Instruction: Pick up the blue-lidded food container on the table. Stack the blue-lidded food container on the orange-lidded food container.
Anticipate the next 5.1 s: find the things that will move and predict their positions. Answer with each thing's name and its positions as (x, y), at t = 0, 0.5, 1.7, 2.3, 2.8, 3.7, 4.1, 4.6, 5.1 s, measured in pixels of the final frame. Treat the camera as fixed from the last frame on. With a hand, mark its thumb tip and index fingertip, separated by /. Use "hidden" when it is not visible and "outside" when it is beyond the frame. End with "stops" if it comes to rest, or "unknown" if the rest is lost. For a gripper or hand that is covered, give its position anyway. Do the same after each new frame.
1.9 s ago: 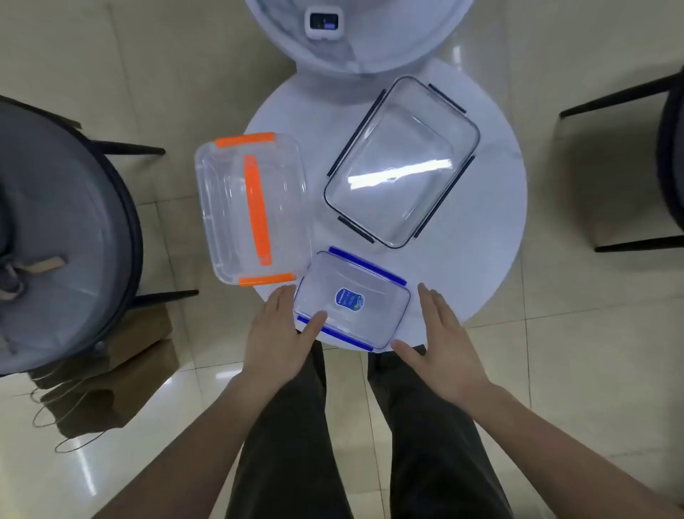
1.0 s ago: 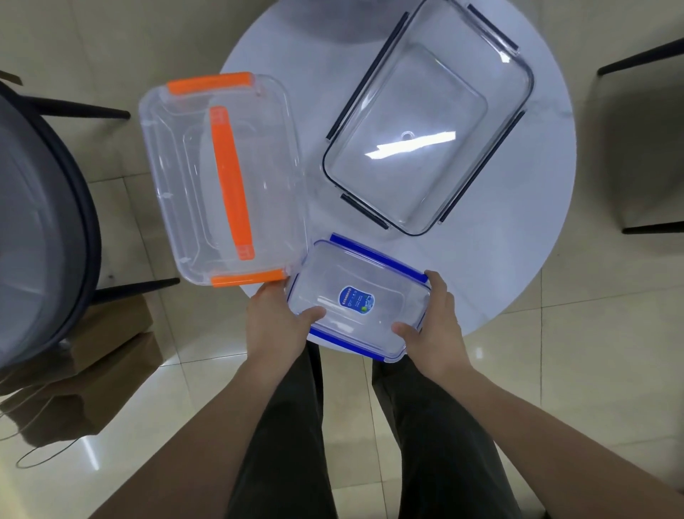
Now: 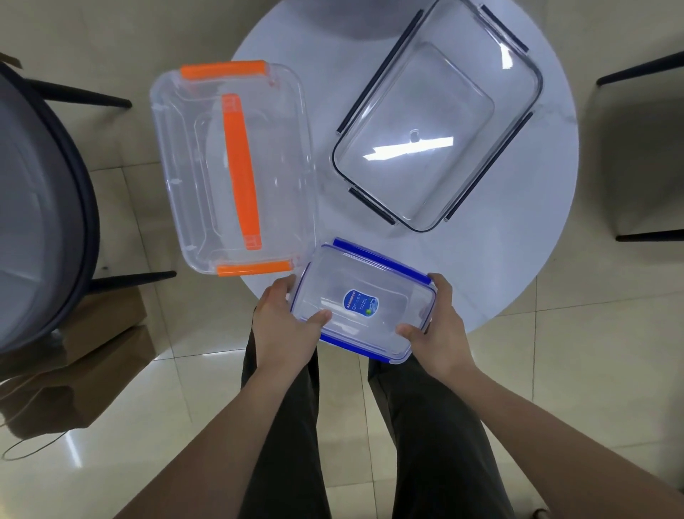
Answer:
clear food container with blue clips: (363, 302) (373, 317) (385, 275) (303, 230) (225, 162) (210, 155) (216, 156) stops
left hand: (330, 307)/(298, 279) (337, 326)/(302, 298) (294, 293)/(263, 237) (216, 252)/(158, 203) (202, 248)/(162, 197) (160, 203)/(137, 146) (165, 199)/(140, 141) (153, 187)/(155, 148) (171, 189)/(143, 143)
right hand: (392, 324)/(419, 279) (407, 338)/(438, 285) (464, 324)/(483, 295) (386, 302)/(411, 265) (298, 265)/(327, 245) (279, 185)/(300, 157) (282, 189)/(303, 165) (283, 194)/(306, 168) (272, 193)/(305, 183)

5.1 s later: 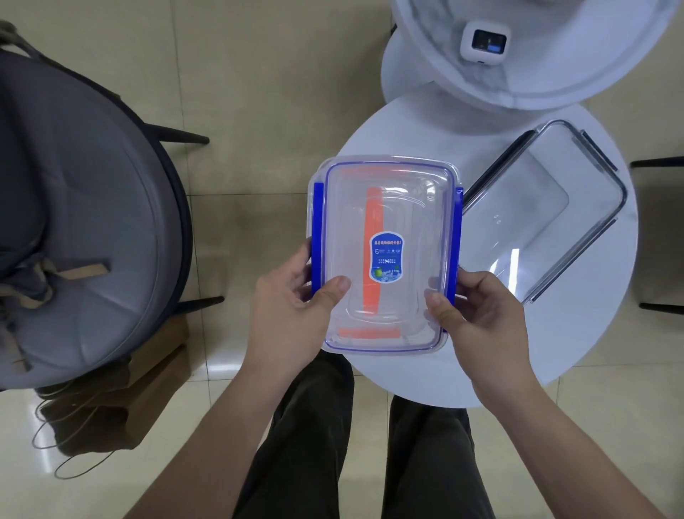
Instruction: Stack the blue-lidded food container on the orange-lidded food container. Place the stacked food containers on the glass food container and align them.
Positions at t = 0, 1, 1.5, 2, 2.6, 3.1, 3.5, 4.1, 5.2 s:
clear food container with blue clips: (386, 256) (385, 255) (387, 255) (388, 255) (386, 255) (385, 260) (401, 253) (523, 231) outside
clear food container with orange handle: (373, 248) (373, 248) (373, 248) (373, 251) (374, 252) (373, 255) (383, 249) (478, 230) (646, 233)
left hand: (347, 278)/(332, 241) (340, 277)/(331, 240) (341, 278)/(329, 240) (341, 278)/(319, 250) (351, 312)/(305, 261) (342, 323)/(298, 264) (349, 335)/(296, 263) (473, 332)/(383, 237) outside/(581, 188)
right hand: (434, 292)/(444, 276) (435, 289)/(445, 274) (433, 291)/(444, 274) (434, 294)/(449, 266) (417, 305)/(431, 262) (421, 316)/(435, 267) (450, 330)/(455, 266) (565, 328)/(554, 263) outside/(661, 289)

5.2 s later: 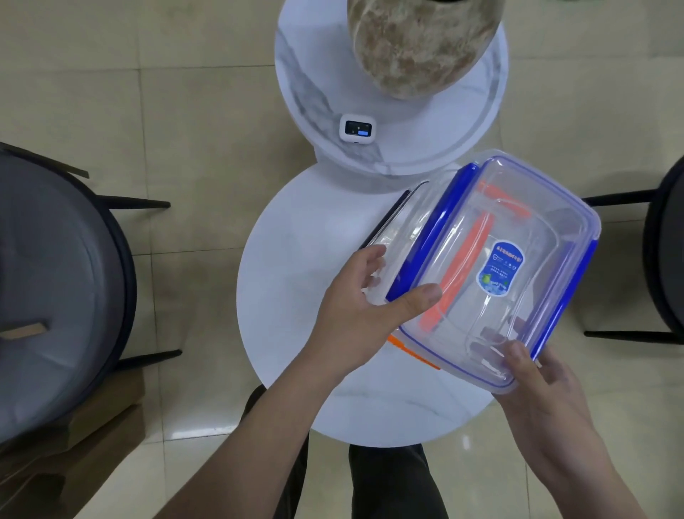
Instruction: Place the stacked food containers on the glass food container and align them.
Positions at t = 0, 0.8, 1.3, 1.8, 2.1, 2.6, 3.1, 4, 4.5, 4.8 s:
clear food container with blue clips: (496, 269) (503, 267) (502, 265) (497, 258) (496, 256) (496, 255) (499, 249) (502, 238) stops
clear food container with orange handle: (460, 270) (458, 273) (457, 267) (451, 261) (451, 260) stops
glass food container with black clips: (411, 230) (411, 230) (411, 230) (411, 230) (411, 230) (411, 230) (411, 230) (411, 230) (404, 277) (407, 274)
left hand: (436, 286)/(395, 238) (379, 333)/(373, 327) (373, 304)/(367, 303) (359, 281)/(355, 280) (359, 285)/(355, 283) (360, 284)/(354, 282) (360, 286)/(353, 288) (335, 315)/(336, 324) (346, 284)/(344, 296) (345, 283)/(343, 286)
right hand: (505, 343)/(491, 314) (482, 356)/(477, 345) (465, 364)/(460, 355) (442, 358)/(439, 349) (441, 356)/(440, 346) (442, 355)/(440, 347) (442, 353)/(440, 344) (406, 370)/(402, 365) (397, 337)/(391, 346) (399, 339)/(394, 346)

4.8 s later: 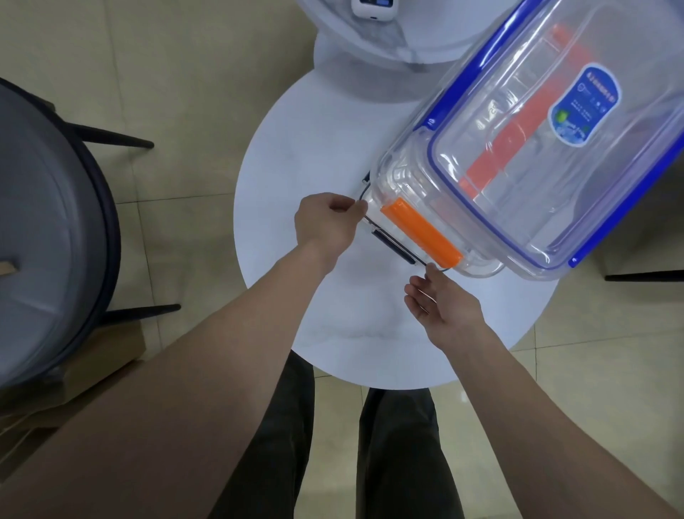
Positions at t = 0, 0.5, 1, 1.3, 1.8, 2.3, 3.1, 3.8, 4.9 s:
clear food container with blue clips: (572, 120) (602, 128) (633, 145) (648, 154) (651, 155) (652, 153) (667, 161) outside outside
clear food container with orange handle: (502, 148) (529, 151) (564, 160) (584, 167) (581, 168) (578, 169) (590, 181) (620, 153) (626, 115)
glass food container with black clips: (449, 166) (474, 172) (504, 175) (516, 179) (517, 182) (519, 182) (525, 180) (543, 146) (559, 120)
left hand: (361, 203)/(359, 209) (390, 221)/(384, 229) (441, 250)/(429, 266) (469, 263)/(456, 279) (477, 269)/(464, 279) (434, 194)/(424, 207) (457, 150)/(442, 155) (477, 148)/(451, 157) (492, 122)/(456, 146)
right hand: (425, 267)/(419, 276) (462, 270)/(458, 278) (519, 275)/(516, 272) (545, 268)/(544, 255) (544, 274)/(543, 266) (471, 270)/(460, 280) (478, 258)/(465, 266) (533, 238)/(518, 243) (543, 211)/(529, 223)

